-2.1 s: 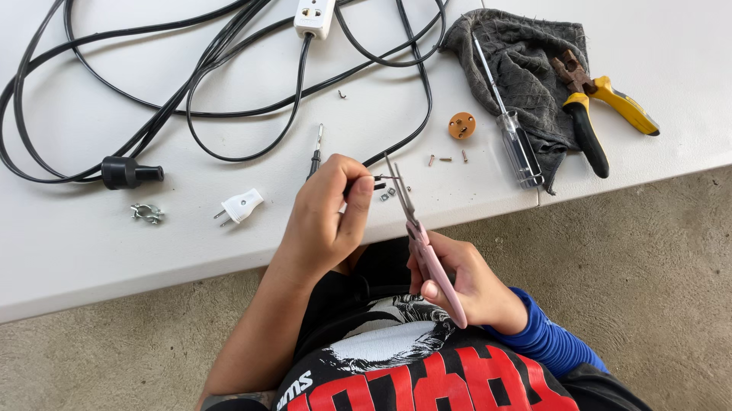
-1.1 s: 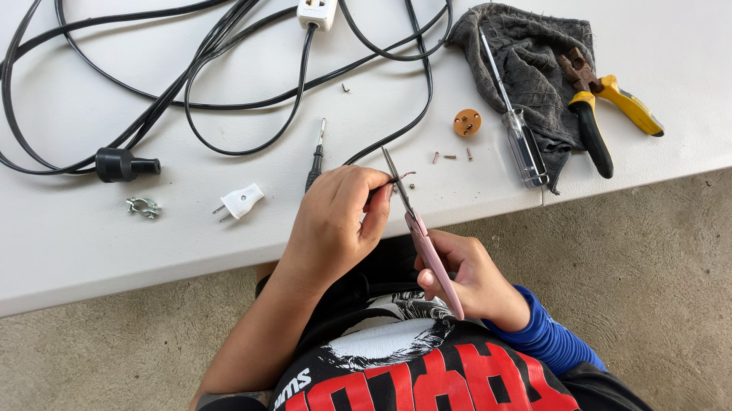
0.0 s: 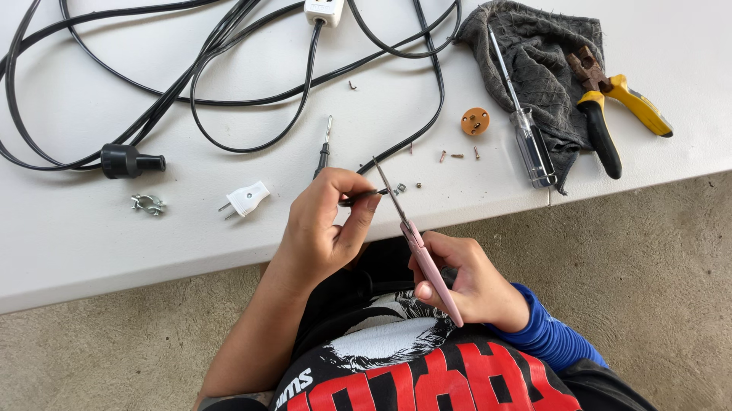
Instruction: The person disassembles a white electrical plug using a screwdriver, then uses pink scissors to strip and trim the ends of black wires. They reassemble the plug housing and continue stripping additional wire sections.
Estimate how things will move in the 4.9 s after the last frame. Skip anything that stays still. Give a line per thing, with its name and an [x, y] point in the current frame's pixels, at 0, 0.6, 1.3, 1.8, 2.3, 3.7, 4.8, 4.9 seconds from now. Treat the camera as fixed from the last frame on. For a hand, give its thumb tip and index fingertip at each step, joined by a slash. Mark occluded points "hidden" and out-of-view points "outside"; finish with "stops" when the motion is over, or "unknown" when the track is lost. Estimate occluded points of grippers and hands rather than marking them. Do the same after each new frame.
black extension cord: [361, 198] [358, 203] [356, 194] [360, 194] [365, 196] [365, 194] [375, 194] [376, 192]
left hand: [376, 198]/[363, 193] [376, 207]/[379, 204] [366, 199]/[376, 203] [379, 200]/[378, 201] [384, 199]/[380, 202] [365, 189]/[364, 198] [375, 197]/[366, 203] [374, 191]/[365, 197]
right hand: [417, 292]/[416, 269] [408, 278]/[438, 236] [407, 256]/[443, 239] [415, 273]/[445, 259] [424, 281]/[431, 274] [410, 297]/[422, 270] [426, 295]/[420, 264] [417, 296]/[421, 262]

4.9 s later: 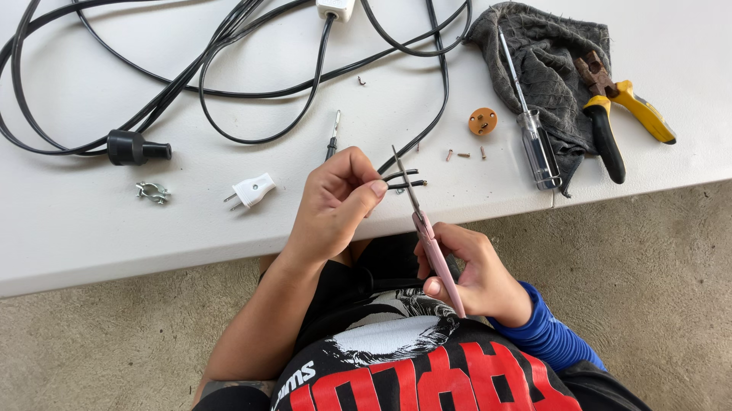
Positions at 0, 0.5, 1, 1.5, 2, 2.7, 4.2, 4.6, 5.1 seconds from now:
pink scissors: [426, 233] [423, 232] [424, 236] [420, 225] [579, 112] [549, 92] stops
black extension cord: [387, 183] [376, 165] [371, 169] [290, 187] [243, 159] stops
white two-pin plug body: [253, 191] [253, 191] [253, 191] [253, 191] [253, 191] [293, 181] [278, 177] [266, 208] [260, 215]
clear-handled screwdriver: [527, 116] [527, 116] [527, 116] [527, 116] [527, 116] [527, 116] [411, 229] [399, 250] [395, 245]
left hand: [380, 186]/[371, 192] [375, 168]/[372, 168] [377, 175]/[381, 166] [290, 182]/[276, 181] [223, 163]/[168, 134] [276, 180]/[309, 168] [279, 199]/[289, 159] [276, 232]/[275, 194] [270, 241]/[268, 201]
right hand: [421, 291]/[423, 258] [422, 287]/[422, 256] [423, 287]/[430, 259] [419, 272]/[422, 249] [576, 138]/[618, 130] [522, 170]/[557, 140] [476, 228]/[438, 228] [470, 270]/[438, 228] [433, 259]/[424, 245]

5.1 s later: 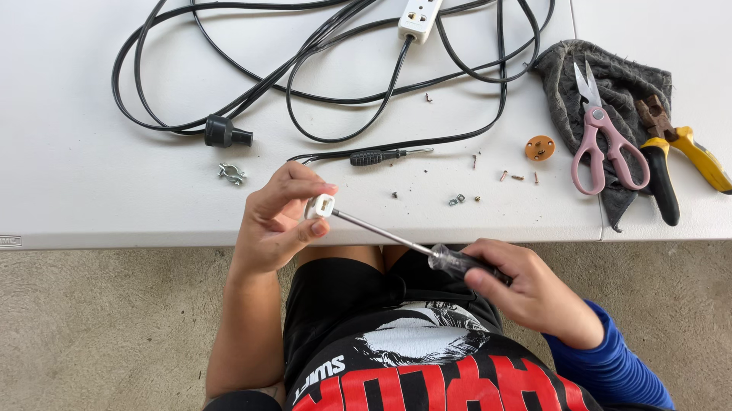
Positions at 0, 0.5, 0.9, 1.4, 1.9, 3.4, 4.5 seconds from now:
white two-pin plug body: [319, 208] [276, 226] [283, 211] [287, 212] [285, 209] [327, 210] [312, 167]
clear-handled screwdriver: [436, 255] [399, 263] [414, 243] [418, 236] [421, 216] [440, 245] [443, 186]
left hand: [324, 233]/[328, 196] [286, 249]/[281, 213] [291, 232]/[288, 200] [283, 229]/[290, 207] [281, 220]/[291, 203] [353, 229]/[321, 213] [307, 173]/[306, 174]
right hand: [466, 277]/[458, 263] [419, 297]/[425, 258] [440, 277]/[439, 234] [449, 270]/[457, 224] [455, 249]/[457, 188] [479, 258]/[465, 238] [537, 197]/[564, 146]

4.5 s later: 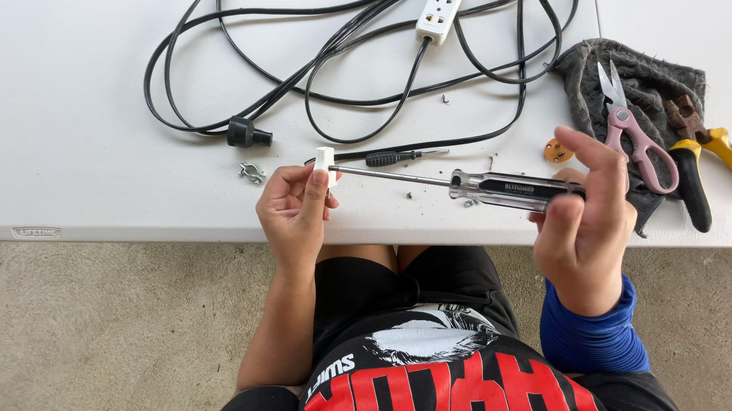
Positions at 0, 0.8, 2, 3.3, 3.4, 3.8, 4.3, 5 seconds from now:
white two-pin plug body: [325, 167] [323, 166] [327, 166] [390, 206] [389, 205] [388, 204] [381, 202] [368, 203]
white plug cover: hidden hidden hidden [407, 211] [405, 210] [432, 192] [482, 195] [452, 157]
clear-handled screwdriver: [454, 184] [452, 171] [462, 180] [565, 146] stops
left hand: [321, 172]/[320, 174] [318, 170]/[320, 172] [320, 173]/[322, 174] [392, 221]/[399, 199] [391, 218]/[400, 197] [373, 196]/[404, 192] [365, 192]/[394, 188] [359, 205]/[374, 190]
right hand: [552, 196]/[581, 143] [527, 168]/[595, 101] [519, 197]/[527, 186] [411, 234]/[399, 180] [409, 230]/[400, 179] [433, 213]/[432, 161] [486, 217]/[485, 163] [507, 187]/[533, 154]

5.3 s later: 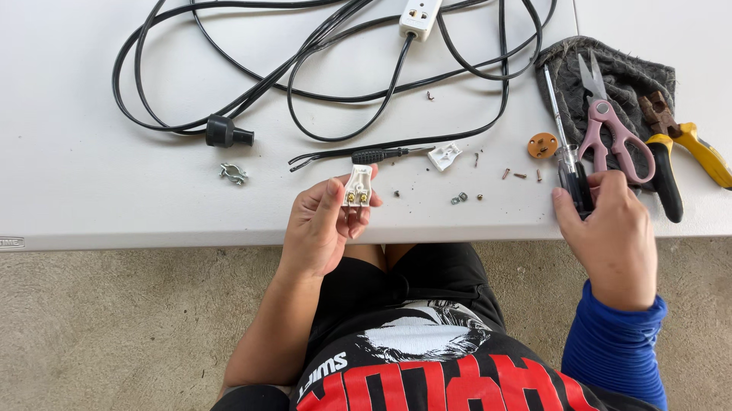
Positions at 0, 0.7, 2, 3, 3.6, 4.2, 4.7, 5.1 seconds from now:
white two-pin plug body: [358, 190] [342, 163] [307, 181] [311, 177] [300, 175] [303, 179] [298, 179] [307, 182]
clear-handled screwdriver: [566, 151] [420, 234] [415, 244] [419, 237] [424, 215] [424, 209] [418, 202] [426, 218]
left hand: [334, 182]/[370, 173] [329, 180]/[327, 146] [288, 184]/[311, 159] [306, 179]/[319, 161] [289, 171]/[305, 156] [294, 174]/[309, 160] [288, 175]/[304, 161] [295, 176]/[311, 166]
right hand: [561, 192]/[595, 192] [468, 259]/[452, 226] [453, 269]/[447, 236] [448, 253]/[440, 219] [462, 244]/[472, 207] [461, 235]/[484, 179] [465, 225]/[475, 185] [454, 238]/[460, 195]

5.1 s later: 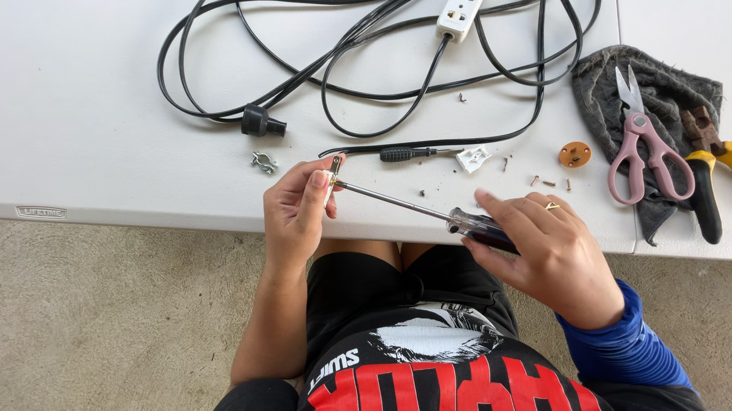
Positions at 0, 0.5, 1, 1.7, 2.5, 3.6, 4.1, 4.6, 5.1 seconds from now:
left hand: [321, 173]/[337, 164] [331, 173]/[344, 163] [328, 171]/[340, 163] [325, 169]/[339, 164] [321, 171]/[338, 168] [318, 168]/[338, 161] [332, 175]/[343, 166] stops
right hand: [476, 245]/[486, 202] [475, 238]/[486, 203] [471, 238]/[485, 206] [474, 237]/[482, 210] [463, 244]/[470, 195] [470, 244]/[476, 207] [478, 240]/[468, 213] [467, 246]/[470, 212] [471, 239]/[485, 197]

